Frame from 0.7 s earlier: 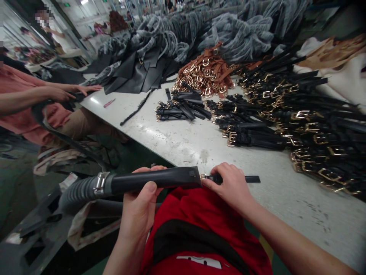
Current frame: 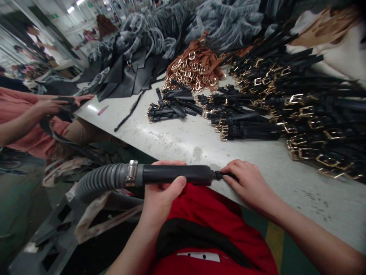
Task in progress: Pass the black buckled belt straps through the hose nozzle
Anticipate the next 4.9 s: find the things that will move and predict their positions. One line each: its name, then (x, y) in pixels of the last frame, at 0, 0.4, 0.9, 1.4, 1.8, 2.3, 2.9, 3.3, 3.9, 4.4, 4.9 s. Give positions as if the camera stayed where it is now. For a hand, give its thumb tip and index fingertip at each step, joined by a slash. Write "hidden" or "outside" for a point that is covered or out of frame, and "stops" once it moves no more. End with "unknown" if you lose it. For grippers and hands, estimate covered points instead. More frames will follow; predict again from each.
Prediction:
black nozzle on gray ribbed hose: (174, 174) (183, 170) (178, 171) (143, 187) (146, 188) (149, 191) (153, 192) (156, 191) (176, 177) (191, 172) (167, 174)
left hand: (187, 176)/(175, 166) (187, 172)/(177, 164) (184, 173)/(175, 164) (144, 187)/(137, 176) (149, 190)/(142, 179) (152, 191)/(145, 180) (156, 192)/(148, 182) (160, 193)/(151, 182) (176, 178)/(169, 171) (196, 174)/(191, 166) (174, 173)/(164, 165)
right hand: (225, 176)/(222, 174) (225, 175)/(222, 174) (225, 176)/(222, 175) (218, 178)/(219, 176) (222, 183)/(221, 181) (223, 182)/(220, 181) (223, 182)/(221, 182) (227, 184)/(219, 176) (227, 182)/(220, 171) (230, 185)/(221, 166) (230, 183)/(220, 170)

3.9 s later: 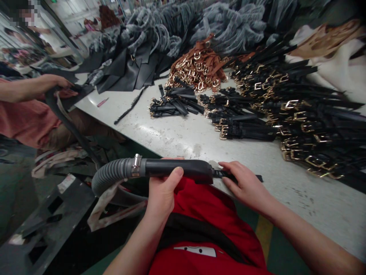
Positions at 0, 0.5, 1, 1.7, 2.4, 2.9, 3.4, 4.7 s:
black nozzle on gray ribbed hose: (177, 168) (191, 163) (169, 164) (160, 164) (126, 165) (118, 168) (110, 171) (153, 149)
black strap with gold buckle: (230, 175) (230, 174) (230, 175) (230, 176) (226, 136) hidden hidden (250, 146)
black strap with gold buckle: hidden hidden hidden hidden hidden hidden (180, 128) (200, 154)
left hand: (178, 168)/(170, 163) (197, 165)/(192, 158) (176, 163)/(165, 157) (159, 163)/(155, 159) (115, 162)/(124, 160) unknown
right hand: (224, 176)/(217, 166) (227, 179)/(219, 161) (227, 178)/(218, 165) (226, 178)/(217, 172) (215, 136)/(214, 124) (173, 108)/(175, 105) (189, 125)/(179, 125) (196, 153)/(191, 149)

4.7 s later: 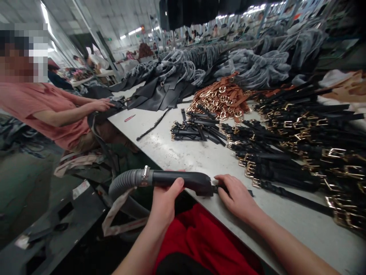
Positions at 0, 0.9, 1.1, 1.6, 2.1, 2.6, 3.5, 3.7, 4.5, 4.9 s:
black nozzle on gray ribbed hose: (181, 180) (173, 185) (176, 184) (160, 187) (166, 202) (188, 196) (194, 186) (179, 187) (171, 200) (186, 194)
black strap with gold buckle: (225, 189) (228, 189) (225, 189) (225, 188) (233, 198) (237, 200) (237, 198) (237, 200) (236, 199) (240, 199)
left hand: (185, 177)/(178, 173) (170, 183)/(164, 175) (173, 181)/(169, 176) (154, 187)/(150, 181) (161, 201)/(154, 191) (200, 197)/(185, 186) (196, 186)/(186, 180) (179, 184)/(174, 181) (168, 200)/(160, 190) (191, 195)/(182, 186)
right hand: (221, 187)/(215, 180) (221, 184)/(216, 185) (221, 184)/(216, 185) (218, 185)/(217, 184) (234, 205)/(228, 197) (233, 199)/(230, 198) (234, 198)/(231, 198) (234, 200)/(232, 199) (220, 200)/(223, 200) (235, 196)/(230, 195)

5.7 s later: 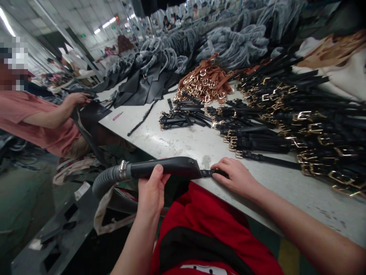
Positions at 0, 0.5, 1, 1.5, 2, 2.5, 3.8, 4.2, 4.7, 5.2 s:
black nozzle on gray ribbed hose: (165, 166) (170, 182) (170, 183) (170, 183) (170, 183) (171, 183) (170, 185) (170, 185) (164, 182) (181, 176)
black strap with gold buckle: (224, 173) (225, 185) (225, 186) (225, 186) (226, 186) (226, 186) (225, 186) (225, 186) (226, 183) (225, 180)
left hand: (161, 165)/(158, 162) (169, 182)/(162, 175) (171, 184)/(163, 178) (170, 183)/(164, 176) (171, 184)/(164, 177) (171, 184)/(164, 177) (171, 185)/(164, 179) (171, 185)/(164, 178) (162, 182)/(158, 176) (185, 179)/(174, 170)
right hand: (215, 174)/(212, 171) (214, 186)/(217, 185) (217, 188)/(218, 187) (218, 188)/(218, 186) (218, 188)/(217, 186) (218, 188)/(217, 186) (218, 188)/(215, 185) (217, 188)/(216, 185) (217, 184)/(214, 181) (218, 180)/(212, 179)

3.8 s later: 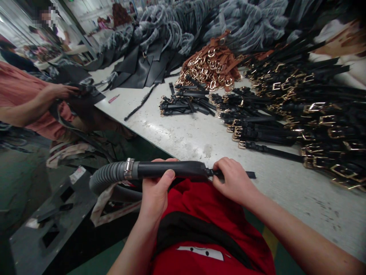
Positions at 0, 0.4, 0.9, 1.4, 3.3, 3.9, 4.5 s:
black nozzle on gray ribbed hose: (171, 170) (171, 170) (164, 166) (183, 161) hidden (154, 152) (164, 147)
black strap with gold buckle: hidden hidden hidden hidden (190, 115) (207, 152) (207, 152)
left hand: (172, 170)/(164, 163) (172, 170)/(164, 163) (162, 166)/(157, 160) (187, 164)/(175, 154) unknown
right hand: (217, 175)/(215, 173) (217, 176)/(215, 173) (217, 172)/(213, 169) (218, 168)/(212, 167) (194, 117)/(190, 116) (204, 152)/(199, 152) (205, 151)/(199, 147)

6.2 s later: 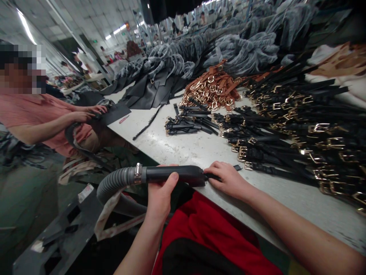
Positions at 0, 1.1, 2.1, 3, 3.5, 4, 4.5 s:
black nozzle on gray ribbed hose: (174, 174) (181, 167) (188, 168) (160, 185) (160, 187) (162, 185) (180, 168)
left hand: (175, 172)/(168, 168) (191, 166)/(182, 161) (187, 165)/(181, 162) (159, 183)/(154, 178) (159, 184)/(155, 179) (160, 184)/(157, 179) (183, 167)/(178, 164)
right hand: (211, 178)/(204, 173) (218, 175)/(214, 170) (219, 175)/(213, 169) (206, 178)/(205, 176) (205, 178)/(206, 178) (205, 178)/(204, 177) (220, 173)/(215, 173)

